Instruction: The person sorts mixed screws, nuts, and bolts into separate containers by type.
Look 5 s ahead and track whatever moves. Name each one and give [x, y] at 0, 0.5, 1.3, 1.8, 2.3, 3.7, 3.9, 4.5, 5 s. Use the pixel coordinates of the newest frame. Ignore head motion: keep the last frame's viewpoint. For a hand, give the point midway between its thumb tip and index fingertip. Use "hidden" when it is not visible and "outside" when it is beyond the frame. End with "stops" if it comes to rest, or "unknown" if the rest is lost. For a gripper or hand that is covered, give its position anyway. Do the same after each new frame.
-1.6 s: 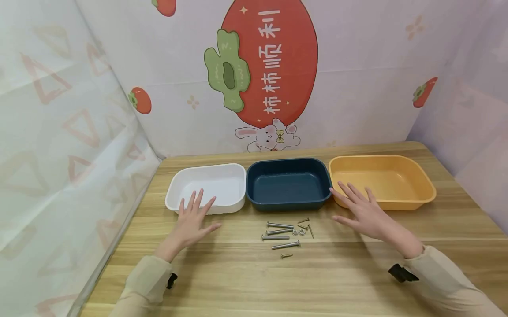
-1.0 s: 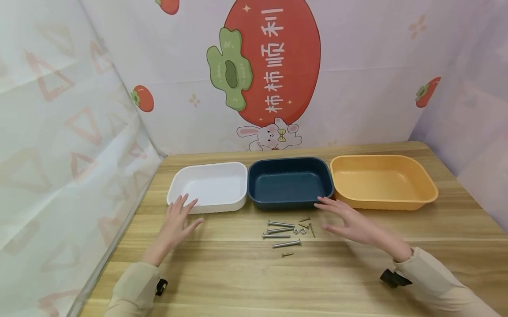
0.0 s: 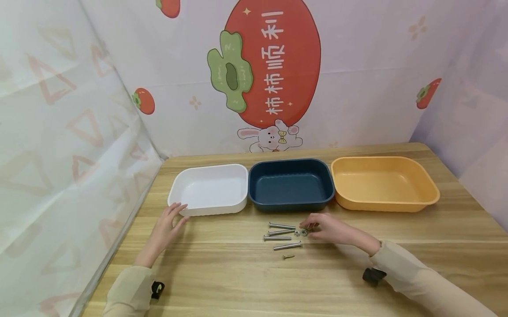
silver hex nut: [304, 233] [304, 232] [304, 232] [303, 232] [294, 225] [251, 208] [248, 207] [240, 199] [237, 196]
right hand: [305, 234] [305, 235] [304, 235] [303, 233] [295, 227] [251, 211] [247, 208] [238, 201] [235, 198]

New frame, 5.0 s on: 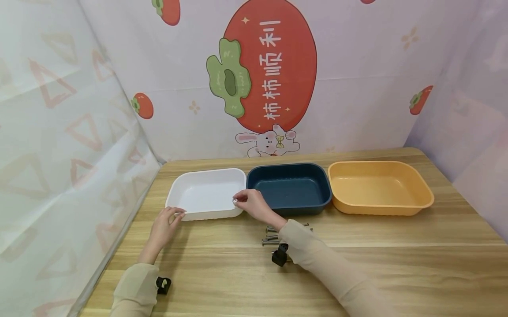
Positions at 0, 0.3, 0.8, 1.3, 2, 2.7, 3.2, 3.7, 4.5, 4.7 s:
silver hex nut: [235, 200] [231, 200] [224, 200] stops
right hand: [233, 202] [233, 200] [239, 204] [249, 210] [269, 218] [287, 230] [293, 237] [295, 240] stops

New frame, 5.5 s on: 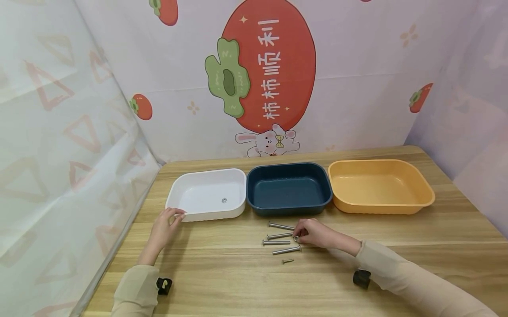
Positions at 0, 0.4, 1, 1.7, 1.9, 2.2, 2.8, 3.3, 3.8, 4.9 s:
silver hex nut: [295, 238] [294, 236] [287, 232] [270, 224] [266, 222] [261, 218] [252, 213] [245, 208] [241, 204] hidden
right hand: [296, 240] [294, 238] [286, 234] [269, 226] [265, 224] [260, 221] [251, 215] [245, 210] [240, 206] [234, 200]

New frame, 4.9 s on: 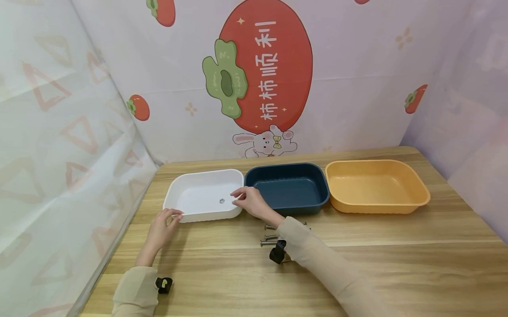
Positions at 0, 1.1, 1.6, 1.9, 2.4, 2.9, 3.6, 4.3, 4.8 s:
left hand: [180, 217] [209, 208] [231, 206] [242, 206] [255, 210] [261, 209] stops
right hand: [232, 200] [267, 217] [282, 228] [287, 235] [292, 245] [293, 249] [293, 250] [293, 250] [295, 243]

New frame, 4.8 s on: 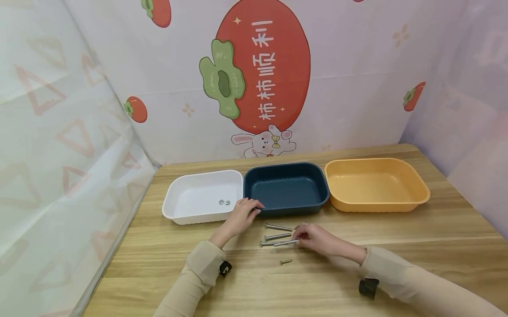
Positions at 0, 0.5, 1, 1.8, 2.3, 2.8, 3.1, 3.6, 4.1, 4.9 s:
long silver bolt: [287, 242] [290, 232] [291, 218] [292, 202] [293, 194] [291, 189] [294, 206] stops
right hand: [296, 243] [300, 233] [299, 220] [300, 203] [301, 195] [299, 190] [298, 190] [297, 197] [292, 211] [287, 227]

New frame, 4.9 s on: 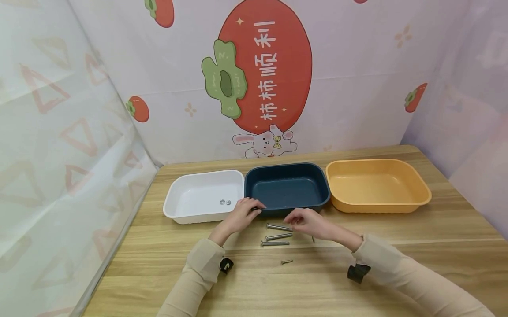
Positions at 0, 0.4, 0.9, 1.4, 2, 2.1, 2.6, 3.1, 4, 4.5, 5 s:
long silver bolt: [275, 243] [275, 243] [275, 243] [275, 243] [274, 244] [274, 245] [275, 246] [277, 245] [283, 234] [286, 224] [288, 213]
right hand: [288, 227] [285, 235] [281, 240] [278, 244] [279, 246] [280, 247] [280, 247] [282, 245] [289, 235] [293, 226] [294, 215]

